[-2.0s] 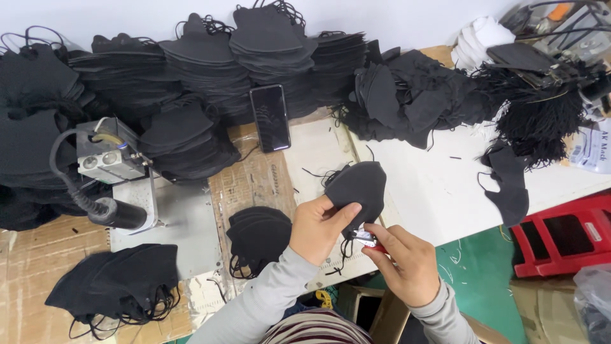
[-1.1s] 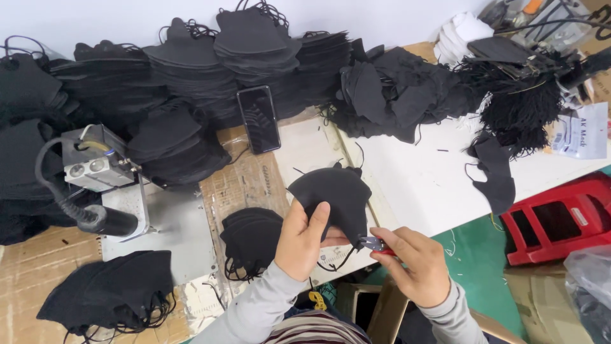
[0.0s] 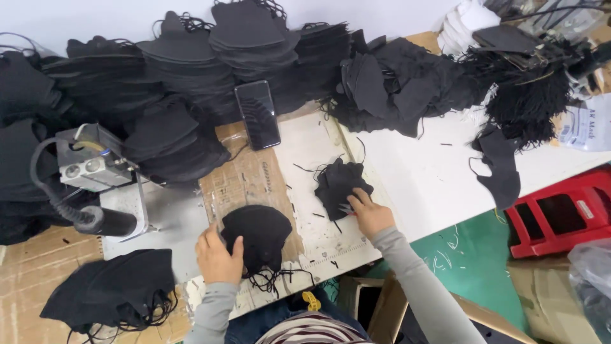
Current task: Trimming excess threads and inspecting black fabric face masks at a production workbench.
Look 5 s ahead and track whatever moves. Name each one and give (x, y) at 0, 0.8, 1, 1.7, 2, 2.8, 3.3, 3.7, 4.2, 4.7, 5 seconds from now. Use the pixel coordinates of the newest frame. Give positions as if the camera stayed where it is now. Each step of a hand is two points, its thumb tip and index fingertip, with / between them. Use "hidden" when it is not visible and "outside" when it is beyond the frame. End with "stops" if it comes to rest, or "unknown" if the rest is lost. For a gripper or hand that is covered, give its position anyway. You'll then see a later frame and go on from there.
red-handled thread snips: (349, 207) (375, 193) (417, 188) (394, 242) (392, 240) (380, 226) (389, 237) (362, 272) (360, 214) (359, 208) (366, 206)
black fabric face mask: (257, 234) (247, 242) stops
black fabric face mask: (342, 188) (350, 226) (335, 212) (327, 192) (327, 199) (337, 201) (295, 194) (277, 221) (88, 300) stops
left hand: (241, 239)/(217, 223) (332, 223)/(330, 215) (328, 213)/(331, 211) (315, 196)/(319, 188) (322, 200)/(326, 192) (324, 199)/(329, 185) (283, 197)/(282, 183) (271, 224)/(269, 217) (128, 291)/(75, 295) (231, 240)/(227, 231) (257, 235)/(256, 226)
right hand: (360, 212)/(353, 199) (363, 199)/(358, 196) (392, 202)/(384, 189) (387, 247)/(379, 250) (368, 237)/(371, 217) (374, 239)/(362, 233) (375, 242)/(365, 244) (353, 264)/(350, 259) (367, 217)/(362, 199) (369, 206)/(359, 193) (366, 205)/(359, 198)

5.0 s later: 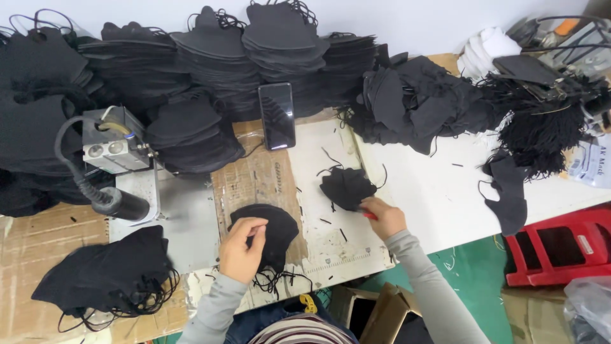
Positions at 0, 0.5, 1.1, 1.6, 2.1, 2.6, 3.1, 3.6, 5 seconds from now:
red-handled thread snips: (368, 214) (409, 192) (367, 261) (365, 261) (365, 269) (387, 268) (370, 269) (353, 213) (368, 266)
black fabric face mask: (347, 189) (353, 208) (363, 211) (364, 213) (365, 222) (347, 218) (306, 228) (264, 229) (262, 231)
black fabric face mask: hidden hidden hidden hidden hidden hidden (348, 190) (342, 188) (354, 217)
left hand: (263, 230)/(263, 221) (335, 220)/(338, 210) (353, 228)/(356, 216) (353, 234)/(355, 223) (353, 238)/(354, 222) (334, 226)/(338, 204) (292, 234)/(290, 226) (246, 235)/(237, 222) (353, 224)/(355, 223)
right hand: (369, 213)/(363, 205) (394, 199)/(387, 195) (360, 267)/(363, 244) (358, 269)/(365, 247) (359, 282)/(360, 262) (382, 276)/(384, 250) (367, 277)/(367, 259) (355, 214)/(356, 205) (360, 274)/(365, 248)

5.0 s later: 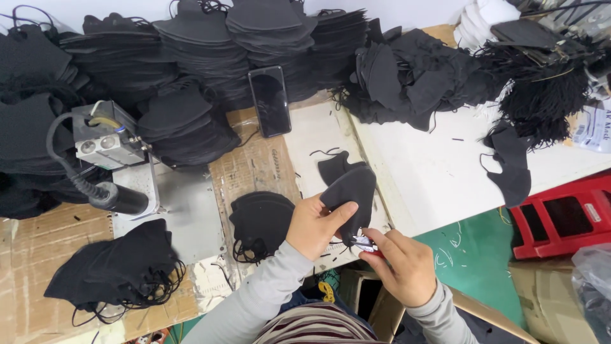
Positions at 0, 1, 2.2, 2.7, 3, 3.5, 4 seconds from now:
red-handled thread snips: (370, 247) (388, 245) (385, 184) (369, 252) (366, 251) (358, 263) (385, 253)
black fabric face mask: (351, 198) (352, 194) (257, 222) stops
black fabric face mask: (334, 167) (334, 167) (342, 208) (348, 202) (351, 202) (350, 212) (335, 206)
left hand: (353, 206)/(356, 204) (338, 205)/(344, 188) (315, 219)/(310, 207) (347, 223)/(348, 218) (347, 226)/(349, 219) (345, 230)/(346, 221) (328, 215)/(333, 194)
right hand: (363, 256)/(366, 229) (382, 254)/(387, 227) (372, 195)/(370, 190) (364, 261)/(365, 236) (361, 261)/(364, 236) (357, 273)/(357, 253) (381, 261)/(382, 235)

